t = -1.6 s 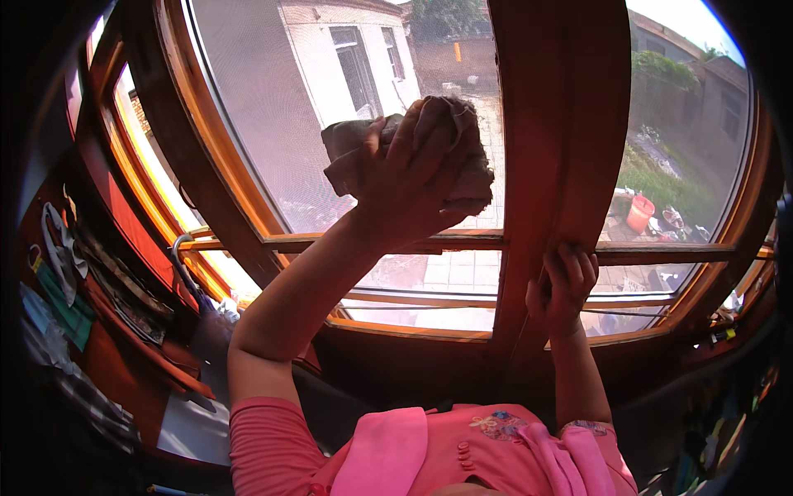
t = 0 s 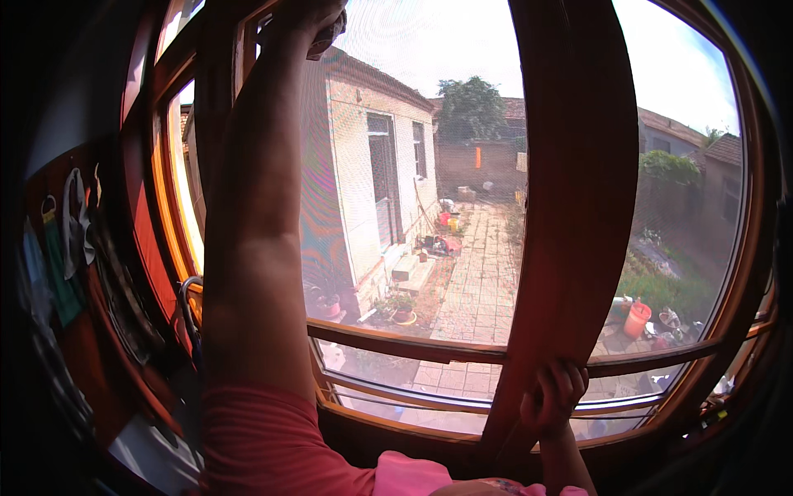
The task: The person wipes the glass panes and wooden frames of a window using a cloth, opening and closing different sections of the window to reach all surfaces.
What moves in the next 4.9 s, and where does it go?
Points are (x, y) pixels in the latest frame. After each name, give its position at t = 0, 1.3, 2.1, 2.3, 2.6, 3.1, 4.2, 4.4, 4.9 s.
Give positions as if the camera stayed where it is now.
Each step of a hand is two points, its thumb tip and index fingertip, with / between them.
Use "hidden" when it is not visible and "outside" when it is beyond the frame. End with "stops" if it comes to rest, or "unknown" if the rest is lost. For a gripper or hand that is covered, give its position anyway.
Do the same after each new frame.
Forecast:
gray-brown cleaning cloth: (316, 27) (337, 218) (305, 267) (299, 235) (334, 202) (326, 179) (432, 307) (412, 247) (373, 296)
left hand: outside (376, 224)/(359, 174) (326, 258)/(312, 235) (322, 220)/(301, 194) (378, 184)/(348, 150) (388, 147)/(358, 108) (459, 326)/(477, 307) (453, 267)/(460, 224) (396, 313)/(413, 289)
right hand: (527, 392)/(537, 371) (545, 387)/(553, 365) (542, 390)/(557, 364) (540, 389)/(554, 363) (544, 387)/(552, 364) (532, 391)/(543, 366) outside stops

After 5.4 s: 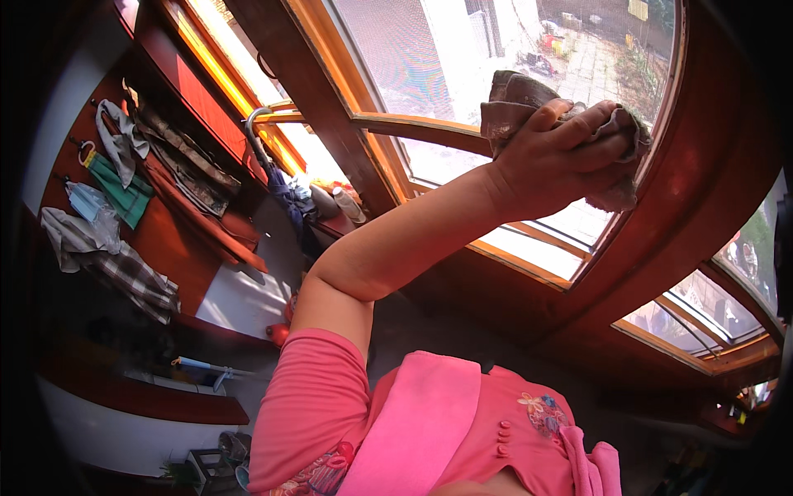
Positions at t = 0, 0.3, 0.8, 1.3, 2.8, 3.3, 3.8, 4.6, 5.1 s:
gray-brown cleaning cloth: (564, 134) (452, 75) (536, 140) (357, 101) (331, 24) outside outside outside outside
left hand: (600, 159)/(632, 157) (470, 72)/(477, 45) (551, 161)/(567, 114) (368, 86)/(349, 76) outside outside outside unknown
right hand: (556, 439)/(556, 440) (554, 439)/(555, 440) (555, 442)/(556, 444) (561, 438)/(562, 440) (664, 213)/(695, 183) (663, 217)/(687, 189) (664, 219)/(686, 189) (651, 223)/(677, 193) (649, 219)/(673, 189)

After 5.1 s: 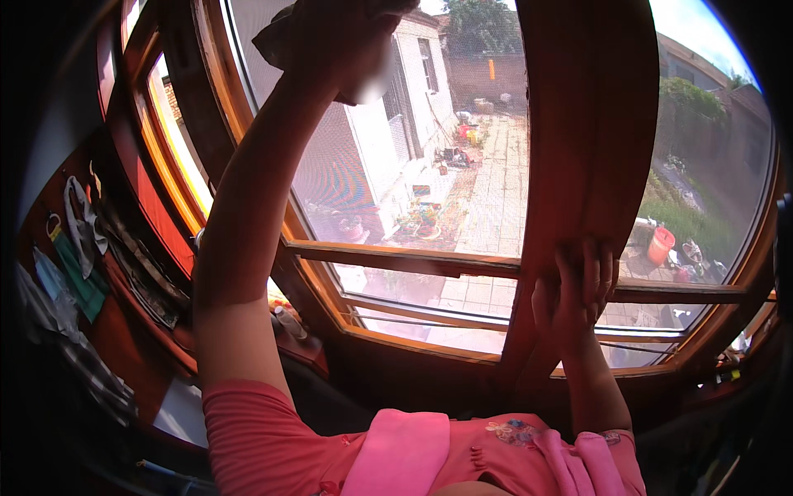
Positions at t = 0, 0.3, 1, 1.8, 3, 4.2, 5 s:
gray-brown cleaning cloth: (332, 37) (435, 98) (447, 134) (394, 58) outside (664, 263) (733, 82)
left hand: (387, 16)/outside (483, 128)/(499, 75) (488, 161)/(512, 120) (440, 73)/(452, 18) outside (676, 280)/(671, 184) (623, 209)/(634, 155)
right hand: (541, 282)/(555, 249) (550, 280)/(561, 248) (551, 276)/(561, 247) (550, 273)/(558, 243) (572, 273)/(570, 246) (677, 290)/(641, 217) (709, 110)/(723, 72)

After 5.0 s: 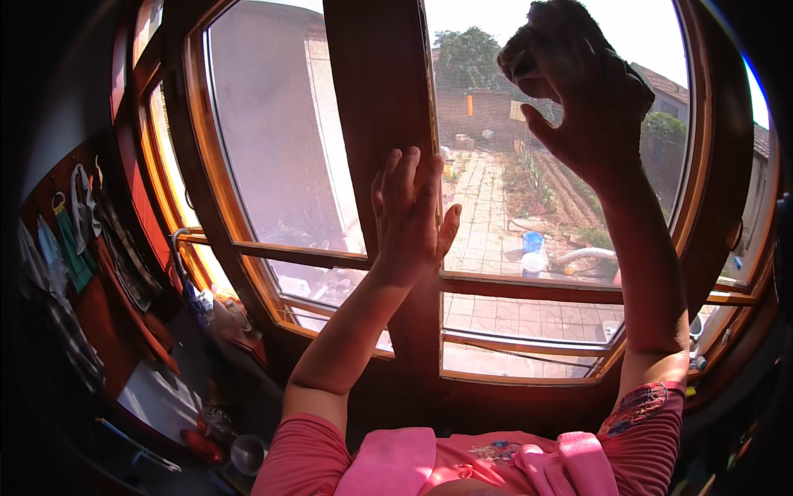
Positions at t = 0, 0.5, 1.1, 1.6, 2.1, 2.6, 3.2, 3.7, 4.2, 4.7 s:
gray-brown cleaning cloth: (564, 56) (527, 13) (505, 22) (499, 54) (504, 102) (503, 99) outside outside outside outside
left hand: (454, 206)/(439, 157) (452, 225)/(434, 177) (453, 233)/(422, 185) (449, 236)/(417, 186) (441, 235)/(412, 189) (435, 231)/(407, 187) (441, 239)/(416, 195) (426, 242)/(404, 199) (422, 241)/(398, 198) (425, 239)/(404, 196)
right hand: (542, 98)/(537, 50) (473, 20)/(463, 1) (449, 8)/(449, 6) (471, 73)/(455, 58) (472, 147)/(464, 135) (463, 149)/(440, 129) outside unknown

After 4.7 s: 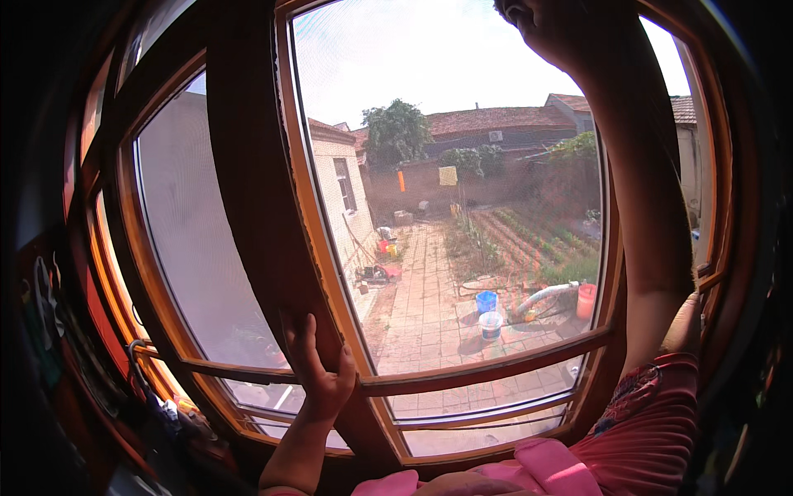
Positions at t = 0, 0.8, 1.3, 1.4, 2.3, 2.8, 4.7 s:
gray-brown cleaning cloth: (527, 12) outside (346, 19) (356, 14) outside outside (568, 168)
right hand: outside outside (311, 15)/(316, 4) outside outside outside (557, 229)/(545, 201)

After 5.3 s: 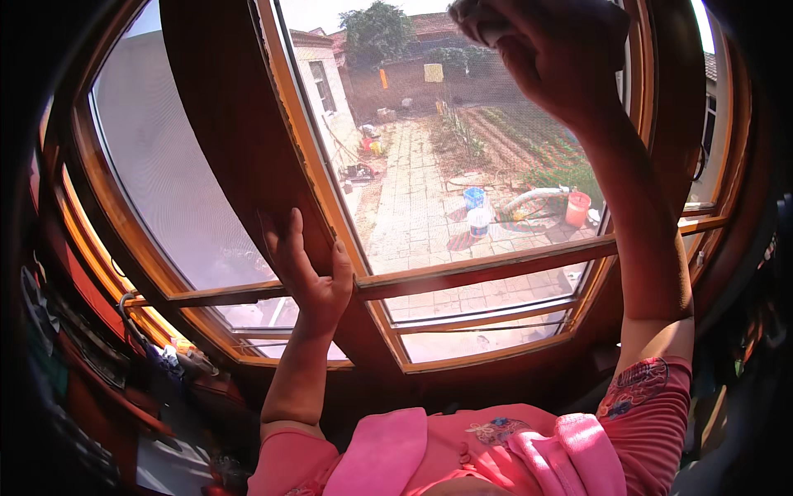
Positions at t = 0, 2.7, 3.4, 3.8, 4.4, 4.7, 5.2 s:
gray-brown cleaning cloth: (527, 22) (532, 182) (440, 242) (560, 221) (516, 227) (621, 248) (580, 305)
left hand: (335, 246)/(295, 211) (353, 294)/(320, 265) (348, 298)/(314, 272) (349, 300)/(311, 273) (358, 300)/(307, 274) unknown
right hand: (496, 33)/(488, 5) (441, 181)/(420, 157) (422, 225)/(419, 206) (542, 211)/(559, 186) (495, 217)/(514, 199) (604, 249)/(622, 243) (560, 311)/(586, 296)

